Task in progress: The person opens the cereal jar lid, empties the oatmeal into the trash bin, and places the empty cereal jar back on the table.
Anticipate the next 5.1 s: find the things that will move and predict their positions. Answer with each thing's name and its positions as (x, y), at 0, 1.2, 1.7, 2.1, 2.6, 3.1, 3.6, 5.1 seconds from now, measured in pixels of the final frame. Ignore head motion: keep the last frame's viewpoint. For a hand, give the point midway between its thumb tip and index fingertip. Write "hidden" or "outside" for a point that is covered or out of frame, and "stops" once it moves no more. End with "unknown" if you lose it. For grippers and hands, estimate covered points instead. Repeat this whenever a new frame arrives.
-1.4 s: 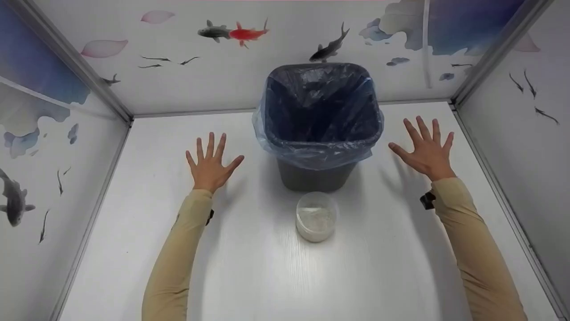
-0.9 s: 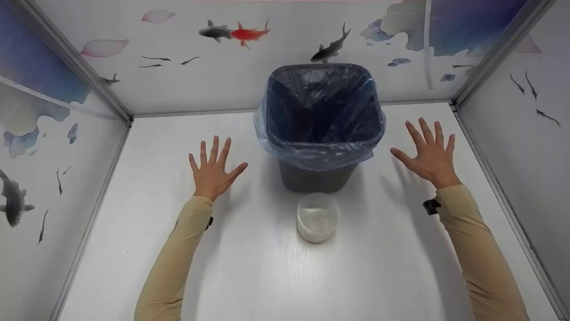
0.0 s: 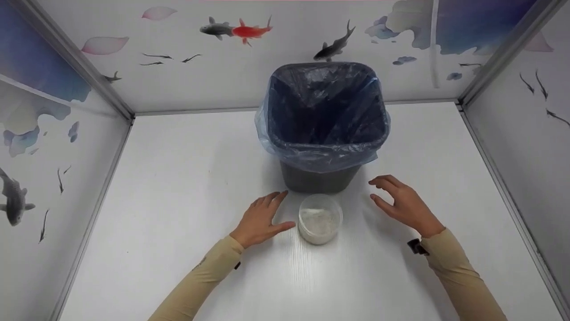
clear plastic jar: (319, 223) (317, 220) (311, 213) (307, 212) (302, 215) stops
left hand: (295, 208) (318, 219) (313, 214) (314, 211) (314, 215) (316, 217) (313, 215) (313, 213)
right hand: (374, 191) (360, 205) (346, 209) (322, 212) (317, 215) (316, 220) (312, 223) (323, 208)

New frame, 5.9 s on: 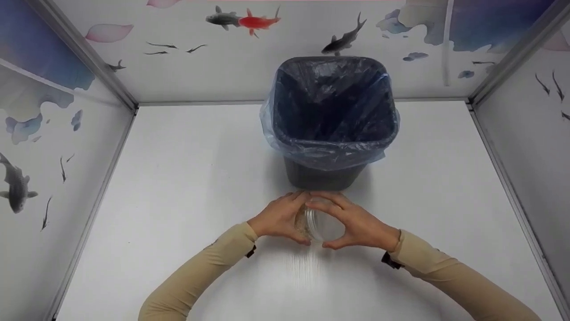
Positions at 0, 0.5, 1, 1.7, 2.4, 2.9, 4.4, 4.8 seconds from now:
clear plastic jar: (302, 221) (298, 233) (289, 228) (267, 202) (257, 197) (255, 198) (249, 199) (238, 173)
clear round jar lid: (324, 222) (319, 236) (328, 233) (372, 215) (393, 205) stops
left hand: (317, 220) (314, 235) (303, 227) (273, 204) (263, 198) (261, 199) (254, 200) (245, 174)
right hand: (320, 226) (320, 250) (329, 245) (370, 220) (385, 209) (396, 177) (389, 102) (389, 103)

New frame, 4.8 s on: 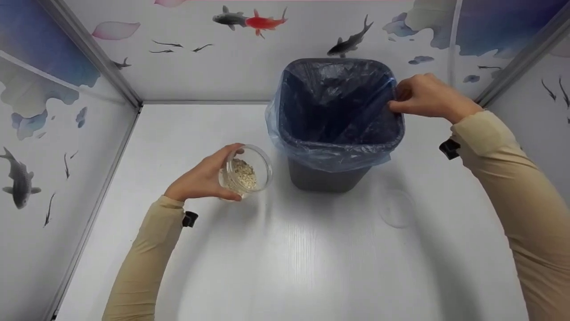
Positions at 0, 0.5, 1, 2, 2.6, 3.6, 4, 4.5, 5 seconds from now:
clear plastic jar: (242, 173) (226, 134) (238, 95) (271, 76) (275, 76) (281, 76) (285, 75) (290, 77) (291, 78)
left hand: (249, 174) (232, 135) (242, 98) (281, 80) (287, 81) (292, 79) (294, 79) stops

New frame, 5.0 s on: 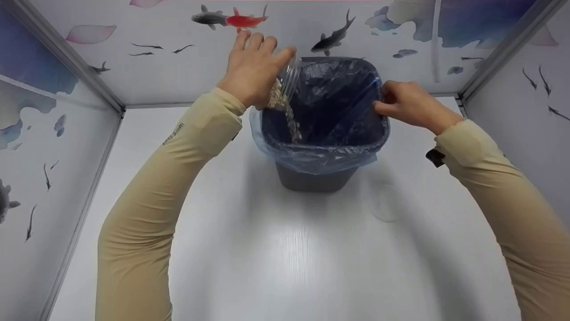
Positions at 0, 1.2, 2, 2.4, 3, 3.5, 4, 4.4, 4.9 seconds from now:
clear plastic jar: (273, 78) (278, 79) (280, 80) (279, 81) (284, 80) stops
left hand: (279, 80) (288, 76) (290, 78) (288, 80) (293, 76) (295, 78) (295, 78) (293, 81) (297, 78)

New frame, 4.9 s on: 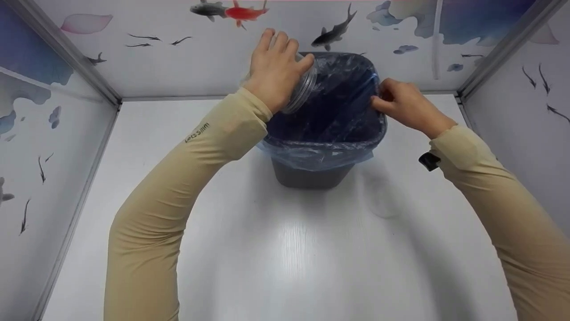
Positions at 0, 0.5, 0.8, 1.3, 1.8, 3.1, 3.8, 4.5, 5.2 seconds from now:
clear plastic jar: (285, 77) (284, 77) (284, 77) (288, 77) (290, 77) (290, 81) (293, 74) (296, 81) (296, 74)
left hand: (298, 72) (299, 72) (303, 71) (307, 73) (312, 77) (319, 92) (318, 76) (325, 96) (314, 87)

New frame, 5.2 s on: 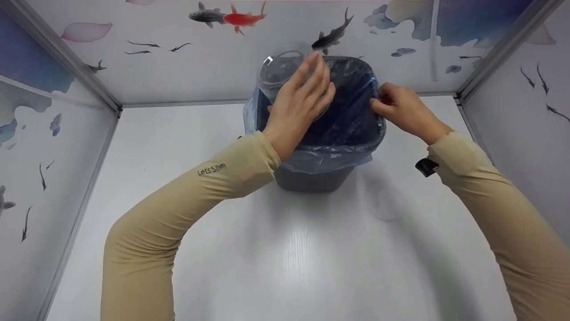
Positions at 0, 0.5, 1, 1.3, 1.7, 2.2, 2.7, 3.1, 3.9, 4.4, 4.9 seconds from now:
clear plastic jar: (294, 78) (279, 70) (260, 69) (241, 69) (220, 71) (209, 95) (208, 116) (213, 133) (222, 160) (235, 172) (250, 187)
left hand: (312, 92) (297, 65) (273, 65) (252, 66) (229, 73) (215, 100) (209, 121) (213, 137) (223, 163) (234, 175) (248, 191)
right hand: (378, 105) (376, 105) (377, 105) (384, 108) (387, 121) (389, 134) (390, 144) (388, 155) (381, 170) (380, 176) (379, 180)

